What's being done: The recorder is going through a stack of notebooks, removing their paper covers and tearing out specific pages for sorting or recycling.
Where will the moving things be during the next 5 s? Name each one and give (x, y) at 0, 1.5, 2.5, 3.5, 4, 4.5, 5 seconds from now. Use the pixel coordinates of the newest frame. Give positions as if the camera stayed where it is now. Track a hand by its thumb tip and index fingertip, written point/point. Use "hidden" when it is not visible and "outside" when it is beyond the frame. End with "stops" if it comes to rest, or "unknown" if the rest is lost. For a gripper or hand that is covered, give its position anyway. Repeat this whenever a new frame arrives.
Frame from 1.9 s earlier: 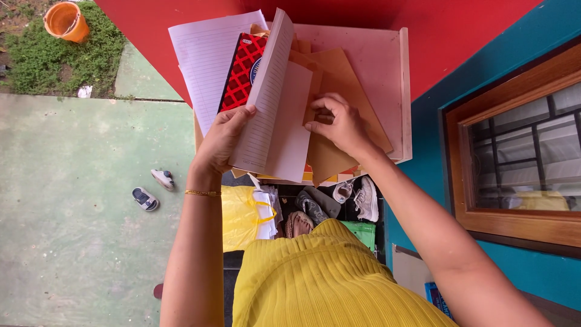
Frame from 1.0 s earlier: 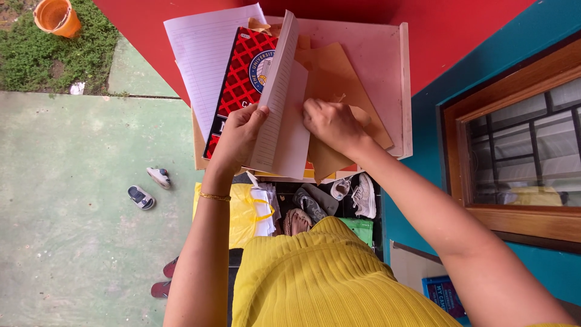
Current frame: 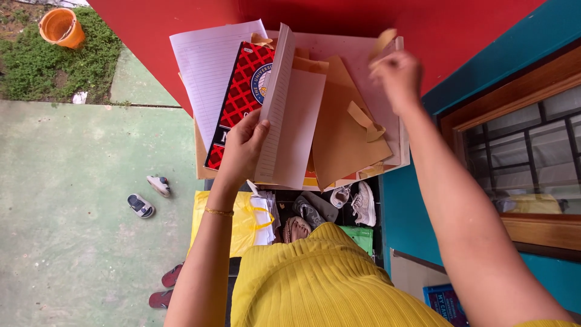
red-covered lined notebook: (284, 114) (263, 123) (268, 118) (273, 123) stops
torn brown paper strip: (383, 44) (389, 113) (389, 113) hidden hidden hidden hidden
long torn brown paper strip: hidden (282, 69) (286, 41) (298, 39) (286, 18) outside (392, 60)
left hand: (267, 120)/(273, 118) (210, 103)/(160, 92) (180, 99)/(161, 95) (326, 107)/(309, 63) (321, 117)/(306, 74) (321, 108)/(300, 65) (319, 110)/(307, 69)
right hand: (378, 63)/(378, 65) (284, 77)/(288, 63) (306, 41)/(309, 45) (321, 38)/(321, 43) (314, 6)/(316, 11) outside (340, 97)/(336, 82)

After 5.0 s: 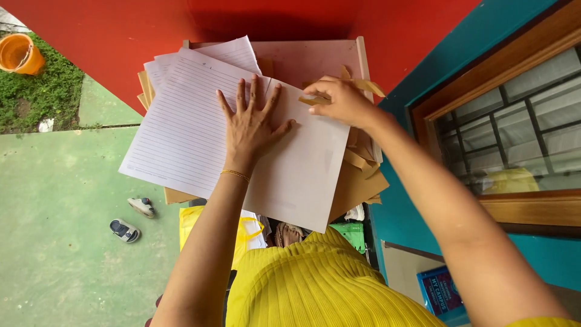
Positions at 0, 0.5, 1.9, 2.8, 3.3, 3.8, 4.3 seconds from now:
brown paper cover: (356, 184) (356, 184) (356, 184) (356, 184) (356, 184) (356, 171) (361, 130)
right hand: (312, 109)/(307, 94) (301, 116)/(300, 106) (311, 122)/(312, 113) (298, 111)/(301, 107) (310, 105)/(312, 106) (357, 77)/(358, 79) (407, 60)/(405, 61)

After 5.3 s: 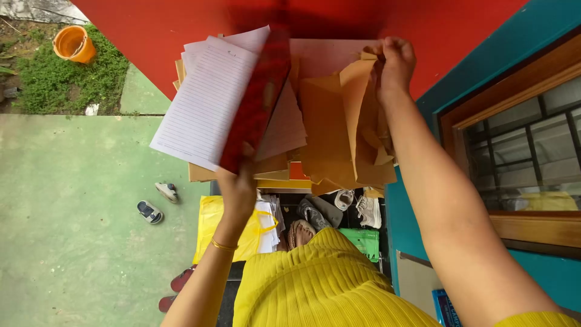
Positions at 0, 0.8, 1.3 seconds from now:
red-covered lined notebook: (241, 109) (292, 112) (291, 116)
brown paper cover: (347, 127) (350, 181) (350, 181)
left hand: (261, 159)/(262, 144) (217, 116)/(199, 124) (216, 106)/(225, 108)
right hand: (386, 41)/(388, 41) (378, 102)/(371, 86) (373, 109)/(375, 88)

